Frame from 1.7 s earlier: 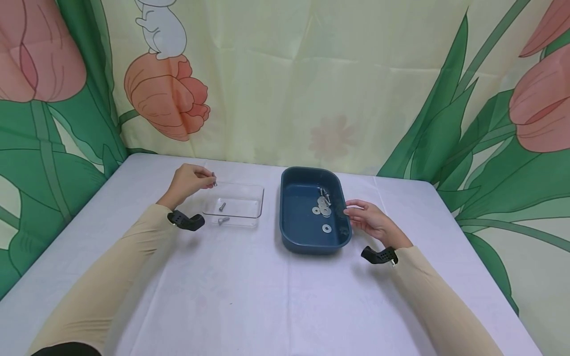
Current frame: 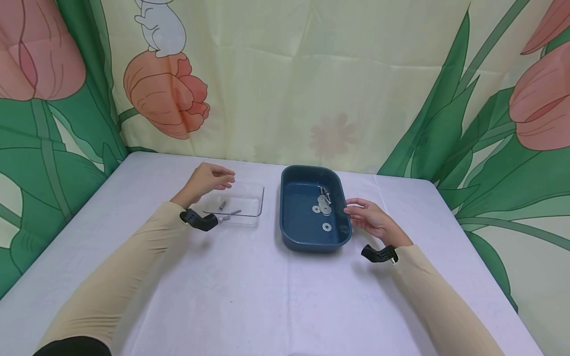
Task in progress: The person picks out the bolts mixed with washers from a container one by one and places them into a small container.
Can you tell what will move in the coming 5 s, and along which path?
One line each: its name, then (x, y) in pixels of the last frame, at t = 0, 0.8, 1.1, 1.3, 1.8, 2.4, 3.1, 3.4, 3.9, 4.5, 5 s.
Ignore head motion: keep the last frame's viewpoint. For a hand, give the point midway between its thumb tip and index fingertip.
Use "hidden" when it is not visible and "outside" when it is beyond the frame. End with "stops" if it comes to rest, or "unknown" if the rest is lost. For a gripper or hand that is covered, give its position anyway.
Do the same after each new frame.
left hand: (236, 176) (287, 177) (311, 179) (322, 182) (336, 188) (337, 193) (333, 200) (333, 203) (334, 209) stops

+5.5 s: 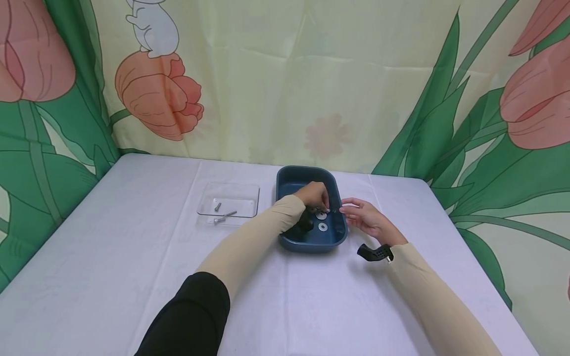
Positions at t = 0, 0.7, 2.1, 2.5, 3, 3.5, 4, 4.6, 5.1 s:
short silver hex bolt: hidden (323, 208) (316, 191) (304, 187) (291, 184) (282, 177) (268, 171) (244, 170) (226, 182)
left hand: (331, 210) (329, 206) (318, 190) (305, 187) (293, 184) (283, 176) (269, 169) (244, 168) (225, 180)

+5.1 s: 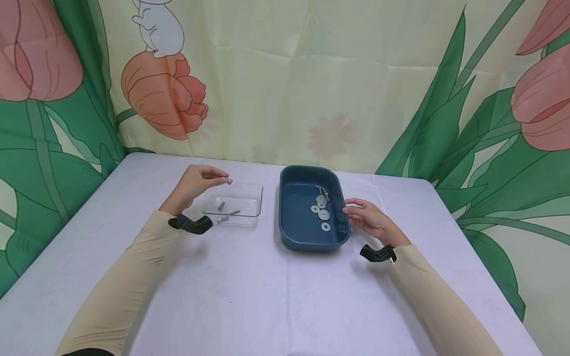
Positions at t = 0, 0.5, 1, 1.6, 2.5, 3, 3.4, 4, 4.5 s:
short silver hex bolt: (229, 181) (220, 189) (246, 215) (246, 215) (246, 215) (246, 215) (246, 215) (246, 215) hidden
left hand: (229, 179) (222, 185) (221, 185) (221, 185) (231, 177) (241, 176) (248, 177) (259, 175) (266, 176)

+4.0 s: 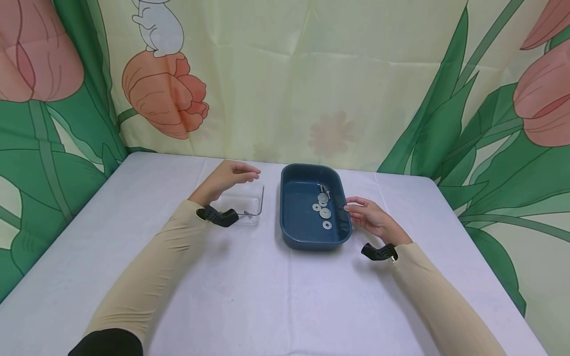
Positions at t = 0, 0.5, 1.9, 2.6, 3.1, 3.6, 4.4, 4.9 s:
left hand: (260, 174) (267, 174) (281, 175) (289, 176) (297, 177) (308, 179) (325, 179) (329, 182)

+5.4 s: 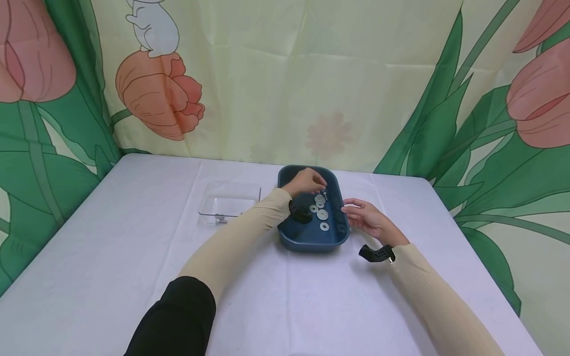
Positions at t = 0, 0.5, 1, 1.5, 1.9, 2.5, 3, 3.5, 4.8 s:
short silver hex bolt: hidden hidden hidden (326, 193) (326, 193) (327, 192) hidden hidden (328, 174)
left hand: (328, 187) (328, 193) (326, 197) (328, 197) (328, 195) (331, 195) (333, 194) (333, 192) (332, 169)

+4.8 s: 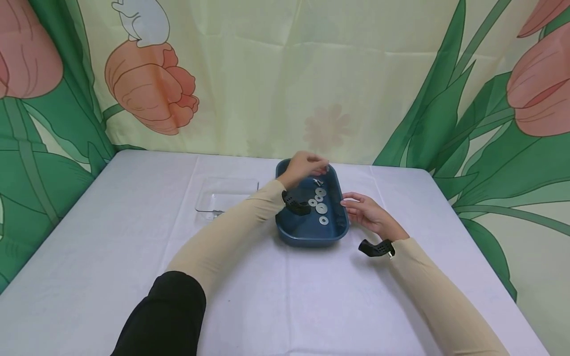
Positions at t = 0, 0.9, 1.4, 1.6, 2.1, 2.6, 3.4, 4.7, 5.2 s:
short silver hex bolt: (327, 168) (319, 162) (307, 156) (302, 154) (294, 151) (287, 150) (274, 153) (243, 167) (235, 175)
left hand: (331, 162) (324, 157) (310, 151) (306, 150) (297, 146) (289, 144) (276, 148) (246, 161) (237, 169)

